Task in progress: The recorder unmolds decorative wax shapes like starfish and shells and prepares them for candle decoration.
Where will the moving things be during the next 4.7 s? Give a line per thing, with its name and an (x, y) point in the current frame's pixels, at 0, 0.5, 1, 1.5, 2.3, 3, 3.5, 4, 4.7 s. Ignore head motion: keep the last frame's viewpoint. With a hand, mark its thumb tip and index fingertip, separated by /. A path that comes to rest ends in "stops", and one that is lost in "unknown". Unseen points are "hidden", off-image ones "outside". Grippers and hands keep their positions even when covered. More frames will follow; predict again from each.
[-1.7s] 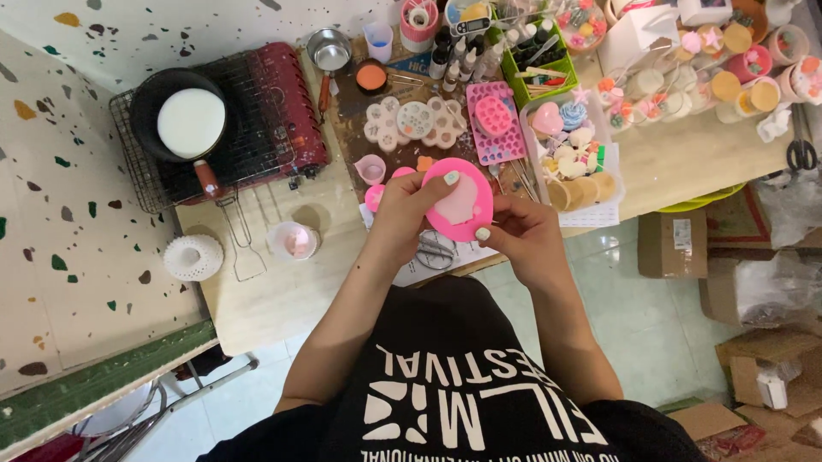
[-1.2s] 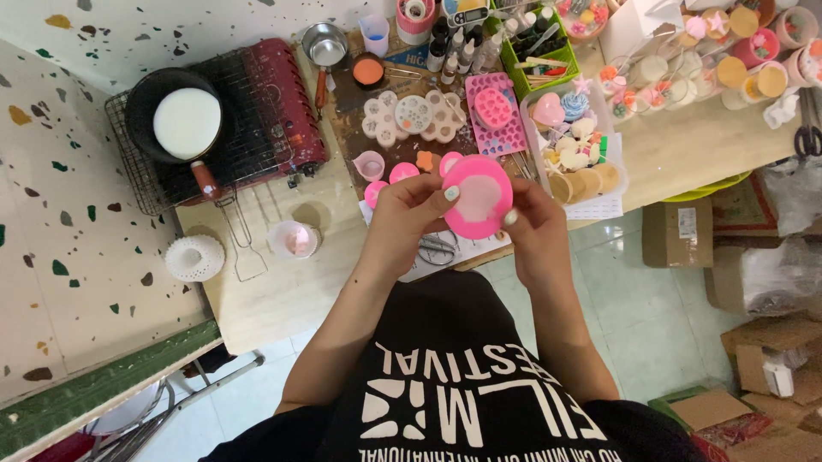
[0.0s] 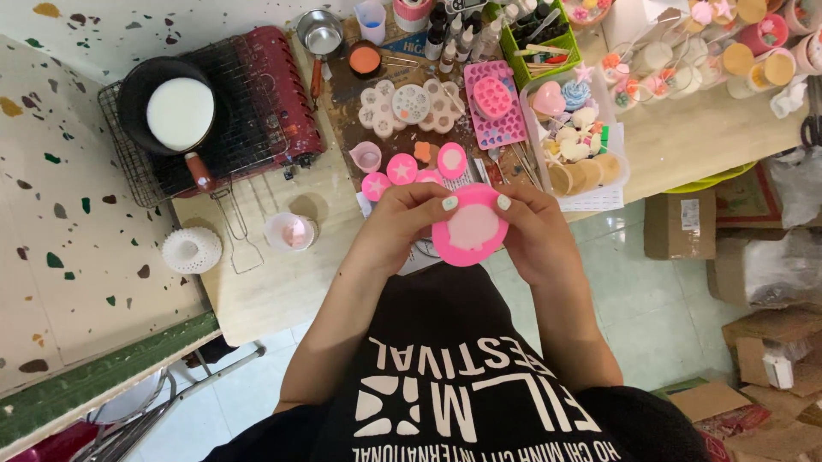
pink silicone shell mold: (470, 225) (473, 207) (469, 210) (462, 219) (465, 224) (460, 228) (448, 224) (395, 240) (407, 214)
pale pink wax shell: (473, 227) (475, 207) (473, 211) (466, 223) (469, 227) (481, 225) (520, 185) (471, 194) (637, 155)
left hand: (448, 203)/(453, 202) (446, 196)/(458, 191) (434, 212)/(446, 196) (422, 209)/(441, 199) (430, 201)/(448, 207) (438, 207)/(451, 209) (423, 210)/(430, 207) (388, 239)/(387, 239) (388, 232)/(382, 229)
right hand: (503, 200)/(491, 194) (511, 193)/(489, 188) (510, 192)/(494, 179) (509, 197)/(482, 175) (477, 258)/(468, 201) (492, 220)/(493, 193) (543, 169)/(505, 159) (493, 177)/(449, 176) (651, 153)/(643, 153)

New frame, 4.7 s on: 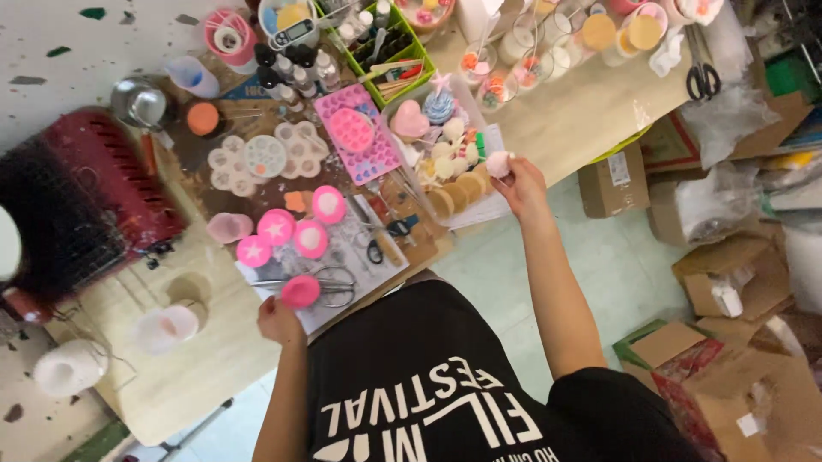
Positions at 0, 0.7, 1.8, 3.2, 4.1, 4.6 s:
pale pink wax shell: (498, 163) (528, 123) (517, 120) (496, 140) stops
pink silicone shell mold: (310, 239) (310, 239) (310, 239) (296, 219) (323, 210) (347, 217)
pale pink wax shell: (310, 237) (310, 237) (310, 237) (296, 219) (323, 209) (347, 215)
left hand: (277, 301)/(272, 297) (282, 345)/(274, 342) (293, 351)/(288, 351) (298, 233)/(279, 235) (292, 242)/(288, 225) (275, 245)/(289, 223)
right hand: (512, 158)/(506, 157) (527, 136)/(531, 134) (521, 137)/(525, 136) (528, 167)/(548, 139) (332, 226)/(328, 229) (349, 237)/(335, 231)

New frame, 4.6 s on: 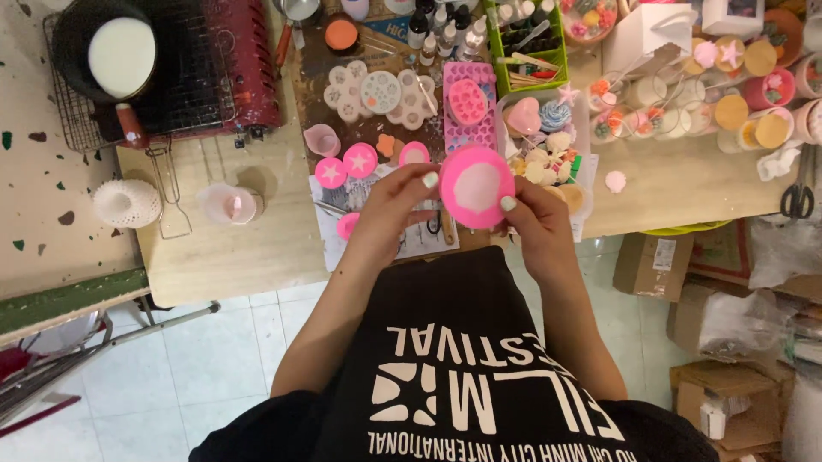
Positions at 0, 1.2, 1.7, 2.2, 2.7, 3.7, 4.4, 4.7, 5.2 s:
pink silicone shell mold: (477, 187) (502, 216) (501, 230) (495, 232) (500, 210) (510, 196) (463, 196) (430, 213) (360, 255)
pale pink wax shell: (477, 186) (502, 216) (503, 232) (498, 231) (501, 210) (518, 242) (644, 210) (621, 202) (617, 201)
left hand: (426, 182)/(435, 169) (474, 204)/(480, 191) (474, 217)/(487, 202) (463, 202)/(480, 192) (480, 230)/(480, 191) (483, 214)/(483, 185) (434, 211)/(432, 197) (401, 232)/(397, 221) (362, 276)/(358, 267)
right hand: (505, 199)/(491, 190) (543, 196)/(522, 179) (542, 200)/(521, 196) (543, 219)/(517, 202) (533, 225)/(579, 194) (517, 252)/(524, 240) (655, 209)/(661, 206) (609, 203)/(633, 183) (603, 207)/(630, 179)

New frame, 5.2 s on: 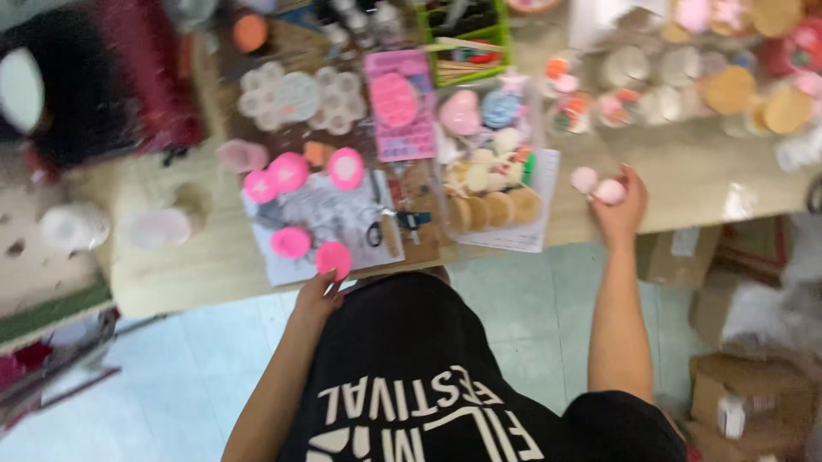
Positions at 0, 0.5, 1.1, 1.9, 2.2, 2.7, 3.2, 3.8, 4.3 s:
pink silicone shell mold: (333, 261) (326, 207) (310, 202) stops
pink silicone shell mold: (345, 168) (345, 168) (315, 185) (250, 270) (247, 315) (263, 337) (277, 347) (270, 355) (286, 385)
pale pink wax shell: (345, 167) (345, 167) (319, 183) (275, 256) (283, 291) (310, 310) (327, 313) (331, 306) (355, 330)
left hand: (340, 279)/(336, 269) (338, 216)/(329, 214) (314, 236)/(312, 226) (282, 254)/(293, 238) (269, 282)/(301, 258) (311, 290)/(329, 260) (283, 286)/(325, 257) (312, 248)/(341, 246) (337, 266)/(369, 264)
right hand: (593, 198)/(623, 166) (584, 196)/(601, 186) (334, 201)/(344, 152) (332, 231)/(340, 213) (363, 258)/(352, 234) (351, 279)/(351, 255) (390, 272)/(369, 259) (322, 360)/(351, 272) (353, 373)/(330, 318)

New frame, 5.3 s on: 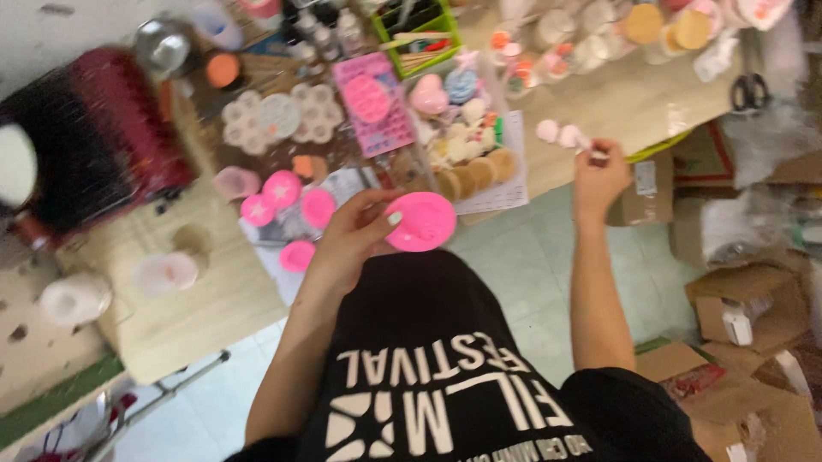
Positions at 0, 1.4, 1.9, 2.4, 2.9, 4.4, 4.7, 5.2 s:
pink silicone shell mold: (297, 255) (297, 255) (297, 255) (297, 255) (297, 255) (297, 255) (291, 247) (256, 263)
pink silicone shell mold: (419, 221) (372, 180) (332, 176) (325, 196) (318, 194) (350, 171) (350, 164) (350, 164)
pale pink wax shell: (588, 146) (554, 165) stops
silver metal scissors: (257, 251) (257, 251) (257, 251) (257, 251) (257, 251) (257, 251) (257, 251) (295, 257)
left hand: (393, 219)/(398, 197) (373, 223)/(352, 184) (319, 213)/(302, 181) (330, 223)/(314, 191) (324, 216)/(311, 188) (301, 288)/(299, 282) (318, 258)/(279, 244) (283, 261)/(247, 260)
right hand: (587, 148)/(595, 141) (429, 178)/(438, 134) (393, 174)/(370, 167) (337, 200)/(335, 187) (334, 191)/(332, 184) (354, 162)/(351, 152) (322, 221)/(331, 212) (353, 257)/(353, 242)

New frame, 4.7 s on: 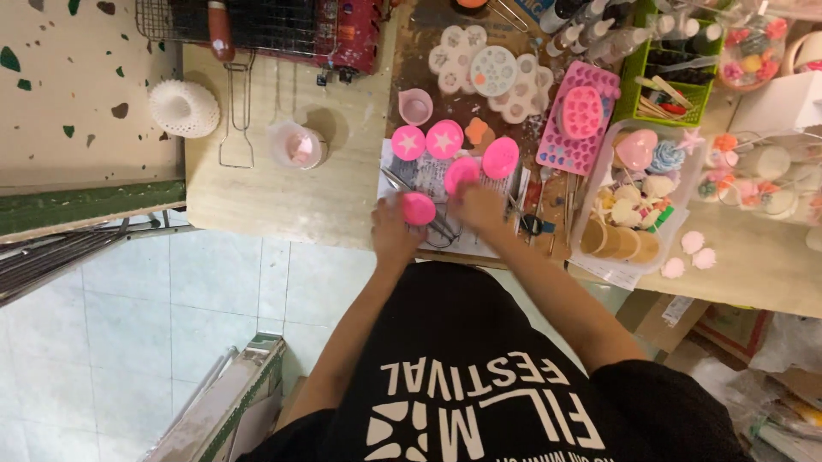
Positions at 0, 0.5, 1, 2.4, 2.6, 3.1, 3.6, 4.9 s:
pink silicone shell mold: (416, 208) (375, 205) (428, 198) (421, 195) (421, 195) (421, 195) (421, 195) (558, 248)
silver metal scissors: (433, 225) (428, 225) (550, 232) (549, 224) (555, 213) (542, 224) (542, 224) hidden
left hand: (425, 228)/(396, 194) (394, 214)/(362, 194) (425, 217)/(426, 176) (407, 241)/(404, 239) (330, 308)/(331, 306) (279, 260)/(273, 255) (329, 267)/(329, 266) (566, 270)/(564, 243)
right hand: (448, 196)/(459, 193) (445, 240)/(452, 226) (528, 252)/(535, 253) (552, 245)/(573, 233) (537, 224)/(554, 207) (419, 221)/(424, 180) (415, 214)/(435, 180) (569, 308)/(624, 243)

